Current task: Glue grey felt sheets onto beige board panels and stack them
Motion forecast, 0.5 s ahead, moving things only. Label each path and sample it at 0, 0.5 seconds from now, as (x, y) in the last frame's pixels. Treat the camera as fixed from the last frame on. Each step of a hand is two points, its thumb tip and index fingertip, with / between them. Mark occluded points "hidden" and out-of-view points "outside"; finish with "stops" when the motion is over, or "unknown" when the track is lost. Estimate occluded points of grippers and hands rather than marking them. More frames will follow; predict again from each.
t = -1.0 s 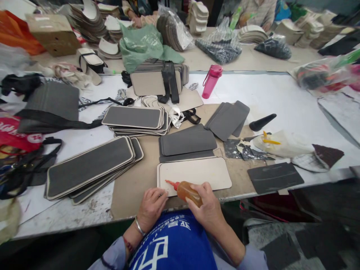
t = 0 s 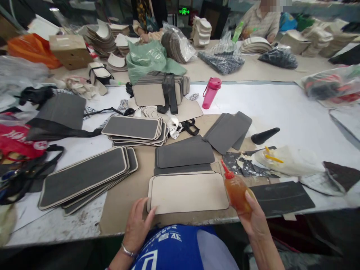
amber glue bottle with red nozzle: (237, 191) (241, 171)
right hand: (243, 192)/(240, 186) (240, 178)/(240, 172)

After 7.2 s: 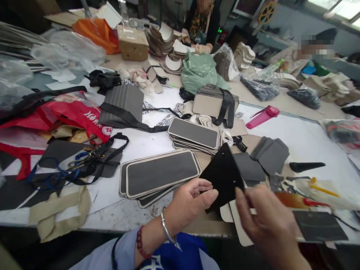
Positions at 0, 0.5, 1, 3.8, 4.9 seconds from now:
long beige panel with black back: (223, 178) (198, 205) (201, 209) (154, 171) (154, 171)
short beige panel with black back: (242, 224) (242, 224) (242, 224) (251, 206) (275, 213)
short beige panel with black back: hidden (296, 228) (296, 228) (296, 228) (267, 216)
left hand: (216, 191)/(212, 189) (196, 221)/(190, 221) (216, 243)/(204, 238) (227, 195)/(215, 199) (252, 219)/(241, 227)
right hand: (238, 194)/(245, 209) (215, 235)/(213, 240) unknown

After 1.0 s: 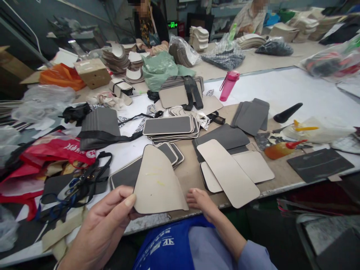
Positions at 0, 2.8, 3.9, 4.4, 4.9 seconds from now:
long beige panel with black back: (157, 184) (140, 173) stops
short beige panel with black back: (228, 172) (235, 168) (251, 165) (312, 174) outside
short beige panel with black back: (253, 167) (253, 167) (235, 170) (228, 171) (238, 174)
left hand: (134, 198)/(139, 200) (206, 168)/(199, 176) (227, 179)/(221, 190) (197, 177)/(197, 187) (208, 180)/(206, 190)

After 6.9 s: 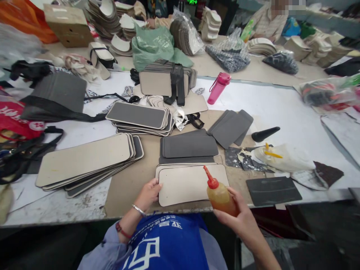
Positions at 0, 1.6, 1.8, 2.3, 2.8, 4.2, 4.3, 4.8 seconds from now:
amber glue bottle with red nozzle: (220, 197) (191, 192) (184, 192) (208, 193) (227, 191) (175, 210) (179, 210) (221, 207)
right hand: (218, 208)/(224, 189) (190, 198)/(193, 189) (185, 197)/(188, 188) (207, 196)/(210, 190) (225, 195)/(230, 191) (176, 219)/(180, 206) (178, 218)/(182, 205) (221, 214)/(225, 206)

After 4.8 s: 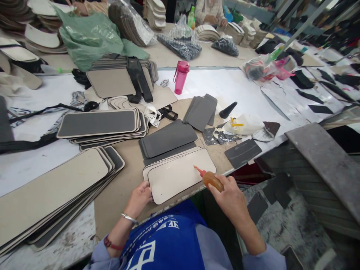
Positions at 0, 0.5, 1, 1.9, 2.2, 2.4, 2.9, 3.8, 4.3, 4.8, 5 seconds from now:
amber glue bottle with red nozzle: (211, 180) (217, 175) (185, 195) (218, 186) (214, 191) (195, 203) (225, 154) hidden hidden (222, 155) (224, 158)
short beige panel with black back: (181, 175) (180, 176) (182, 173) (179, 174) (178, 174) (180, 174) (183, 172) (87, 139) outside outside outside
left hand: (157, 187)/(157, 183) (158, 187)/(157, 182) (158, 188)/(158, 183) (155, 186)/(154, 181) (154, 187)/(154, 181) (154, 186)/(154, 181) (155, 183)/(158, 180) outside outside unknown
right hand: (213, 185)/(214, 178) (218, 180)/(220, 174) (188, 200)/(188, 189) (219, 192)/(220, 185) (215, 196)/(215, 188) (198, 208)/(197, 198) (229, 155)/(225, 150) unknown

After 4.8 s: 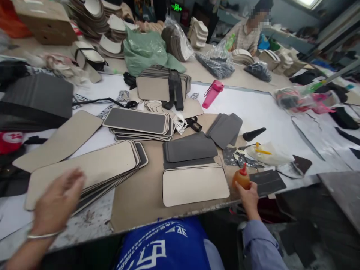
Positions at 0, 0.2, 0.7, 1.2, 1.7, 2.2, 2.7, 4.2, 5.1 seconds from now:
amber glue bottle with red nozzle: (242, 179) (244, 184) (203, 196) (188, 195) (187, 194) (221, 191) (232, 190) (241, 200) (227, 218)
right hand: (236, 182)/(246, 183) (240, 189)/(250, 189) (206, 202)/(207, 189) (192, 199)/(191, 188) (192, 199)/(191, 188) (225, 196)/(224, 188) (235, 195)/(234, 187) (243, 205)/(243, 196) (232, 223)/(230, 211)

